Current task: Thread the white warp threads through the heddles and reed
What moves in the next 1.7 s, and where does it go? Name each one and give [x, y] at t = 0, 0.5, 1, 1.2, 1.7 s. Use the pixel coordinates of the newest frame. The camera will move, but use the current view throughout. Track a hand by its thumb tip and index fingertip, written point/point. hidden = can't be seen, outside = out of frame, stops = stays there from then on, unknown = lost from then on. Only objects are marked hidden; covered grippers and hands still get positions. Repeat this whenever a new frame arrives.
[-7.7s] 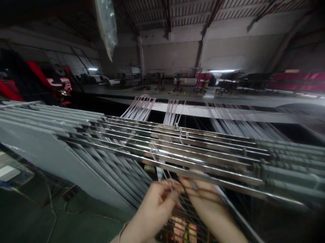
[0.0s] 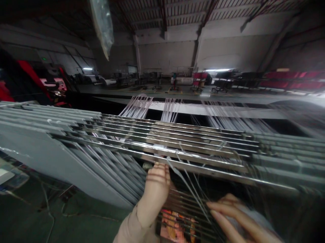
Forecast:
bundle of white warp threads: hidden [224, 197] [231, 201] [234, 204] [213, 203]
left hand: [172, 169]/[174, 170] [185, 213]/[193, 214] [181, 196]/[185, 204] [180, 199]/[181, 211] [177, 192]/[179, 202]

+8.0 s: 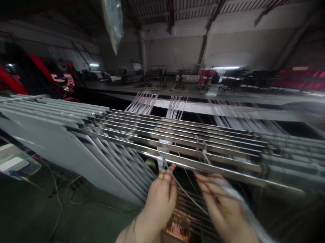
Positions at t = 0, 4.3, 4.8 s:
bundle of white warp threads: [231, 193] hidden [222, 190]
left hand: [170, 182]/[175, 170] [186, 179]/[191, 179] [179, 171]/[182, 174]

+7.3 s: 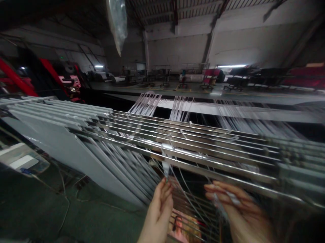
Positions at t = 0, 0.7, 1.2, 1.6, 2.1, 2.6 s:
bundle of white warp threads: [229, 200] [211, 207] [218, 205] [225, 203] [233, 201] hidden
left hand: [171, 198]/[169, 180] [181, 166]/[180, 170] [177, 172]/[176, 176] [174, 179]/[180, 176] [181, 175]/[184, 175] [175, 183]/[181, 183]
right hand: [216, 190]/[211, 185] [200, 183]/[192, 183] unknown

